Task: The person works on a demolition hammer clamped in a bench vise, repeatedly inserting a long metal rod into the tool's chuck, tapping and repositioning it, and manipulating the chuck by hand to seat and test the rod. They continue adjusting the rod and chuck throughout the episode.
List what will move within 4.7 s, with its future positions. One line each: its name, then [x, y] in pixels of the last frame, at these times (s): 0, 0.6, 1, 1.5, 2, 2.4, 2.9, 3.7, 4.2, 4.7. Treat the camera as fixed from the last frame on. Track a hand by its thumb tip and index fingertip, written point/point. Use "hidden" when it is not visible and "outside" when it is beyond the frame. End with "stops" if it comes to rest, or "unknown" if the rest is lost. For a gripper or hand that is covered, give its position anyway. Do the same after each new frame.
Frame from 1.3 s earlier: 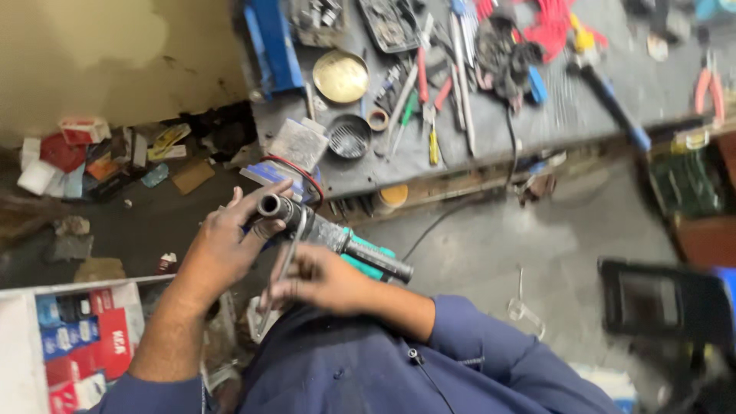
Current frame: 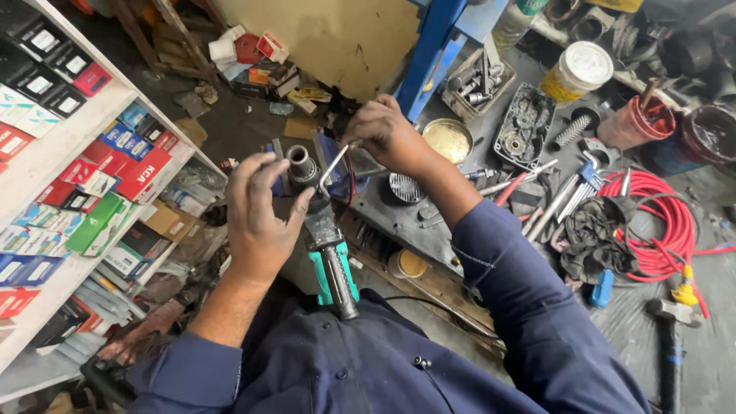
long metal hex key rod: [343, 152] [345, 146] [347, 171] [338, 141] [340, 144] [342, 144] [364, 164] [339, 243] [258, 209] [259, 211]
left hand: [309, 192]/[285, 164] [320, 177]/[321, 137] [334, 162]/[341, 140] [320, 182]/[321, 170] [321, 186]/[320, 173] [318, 189]/[316, 175] [326, 183]/[317, 173] [353, 275]/[346, 259] [244, 214]/[257, 206] [243, 207]/[260, 209]
right hand: [354, 145]/[343, 144] [356, 142]/[348, 141] [366, 166]/[351, 165] [351, 135]/[338, 136] [351, 136]/[339, 138] [357, 139]/[340, 139] [384, 169]/[365, 156] [416, 279]/[406, 257] [395, 193]/[385, 184] [419, 11]/[376, 19]

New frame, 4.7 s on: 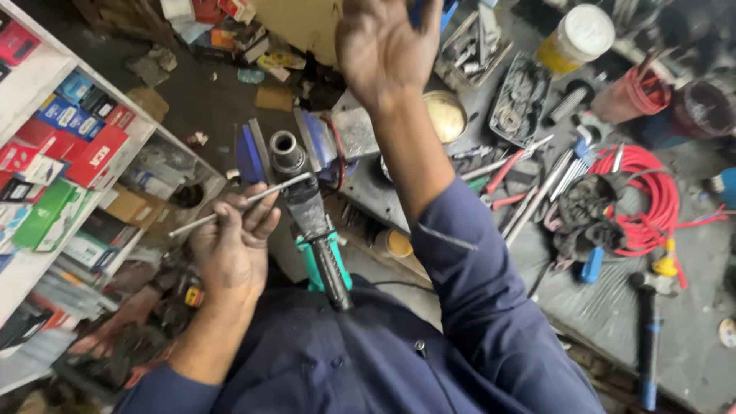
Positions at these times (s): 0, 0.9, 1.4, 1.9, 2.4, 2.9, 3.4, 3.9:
long metal hex key rod: [240, 205] [343, 234] [370, 152] [344, 137] [335, 120] [336, 123] [357, 146] [373, 189]
left hand: [222, 201]/[241, 202] [319, 258]/[343, 213] [284, 196]/[293, 164] [295, 200]/[313, 166] [294, 183]/[312, 165] [299, 181]/[314, 167] [306, 177]/[311, 175] [355, 211]/[392, 170]
right hand: outside [347, 229]/[333, 221] [375, 156]/[367, 150] [363, 132]/[338, 132] [341, 118]/[328, 119] [354, 119]/[331, 121] [384, 150]/[356, 139] [395, 216]/[403, 175]

